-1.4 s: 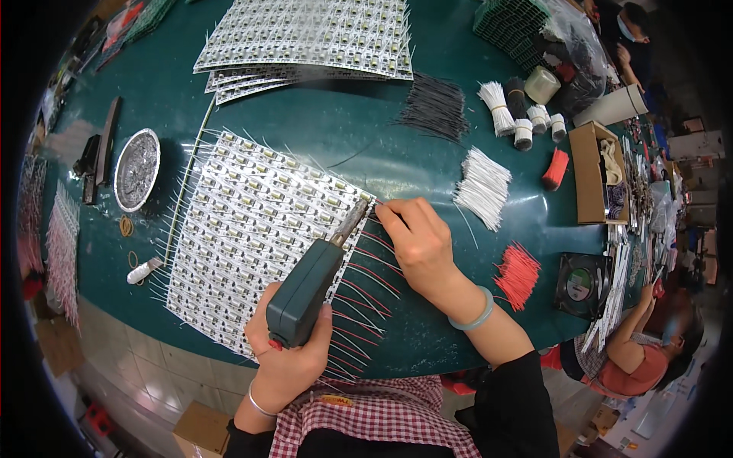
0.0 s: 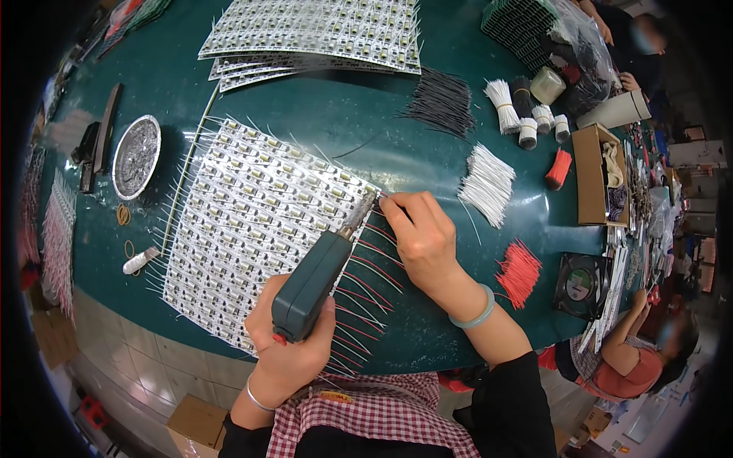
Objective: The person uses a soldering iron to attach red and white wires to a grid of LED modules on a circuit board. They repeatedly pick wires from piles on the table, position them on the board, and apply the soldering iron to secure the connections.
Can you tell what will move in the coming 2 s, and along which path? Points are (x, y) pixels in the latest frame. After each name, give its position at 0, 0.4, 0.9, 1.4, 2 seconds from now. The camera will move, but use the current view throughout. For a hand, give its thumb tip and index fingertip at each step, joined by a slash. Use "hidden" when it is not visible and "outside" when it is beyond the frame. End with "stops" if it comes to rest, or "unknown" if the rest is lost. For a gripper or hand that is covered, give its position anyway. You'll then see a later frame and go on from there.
dark green soldering gun: (315, 278) (300, 282) (90, 279) (305, 283) (315, 278)
left hand: (326, 301)/(316, 291) (299, 301)/(288, 292) (121, 290)/(105, 274) (319, 302)/(313, 288) (324, 295)/(317, 290)

